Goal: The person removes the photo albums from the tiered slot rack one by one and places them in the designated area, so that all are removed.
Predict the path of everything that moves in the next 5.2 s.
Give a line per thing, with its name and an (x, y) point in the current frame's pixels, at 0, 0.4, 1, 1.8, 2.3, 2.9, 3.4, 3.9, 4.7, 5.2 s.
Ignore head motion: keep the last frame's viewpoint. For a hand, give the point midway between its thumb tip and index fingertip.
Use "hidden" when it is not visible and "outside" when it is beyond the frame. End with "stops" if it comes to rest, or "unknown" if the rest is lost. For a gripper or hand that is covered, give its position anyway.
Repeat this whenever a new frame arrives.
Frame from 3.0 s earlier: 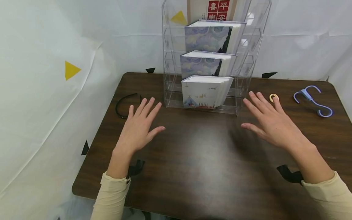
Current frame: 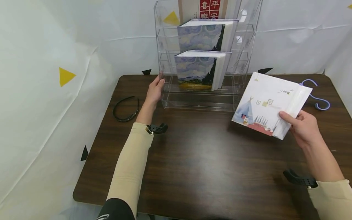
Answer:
white photo album with teepee illustration: (271, 106) hidden hidden (266, 125) stops
photo album with wheat field painting: (201, 71) (201, 71) (201, 71) (201, 71) (201, 71) (201, 71) (202, 71) (210, 65) (218, 141) (225, 166)

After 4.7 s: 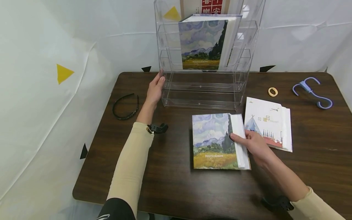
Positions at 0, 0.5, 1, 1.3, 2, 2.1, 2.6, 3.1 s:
photo album with wheat field painting: (219, 141) (226, 166) stops
right hand: (229, 135) (234, 156) (239, 158) (240, 157) (241, 121) (240, 106) (233, 57) (225, 46)

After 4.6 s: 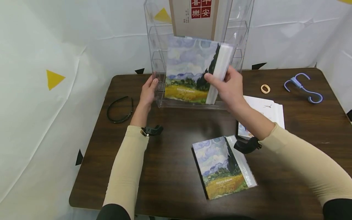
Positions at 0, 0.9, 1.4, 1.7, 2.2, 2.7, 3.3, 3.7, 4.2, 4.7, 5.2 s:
photo album with wheat field painting: hidden (177, 131) (169, 134) stops

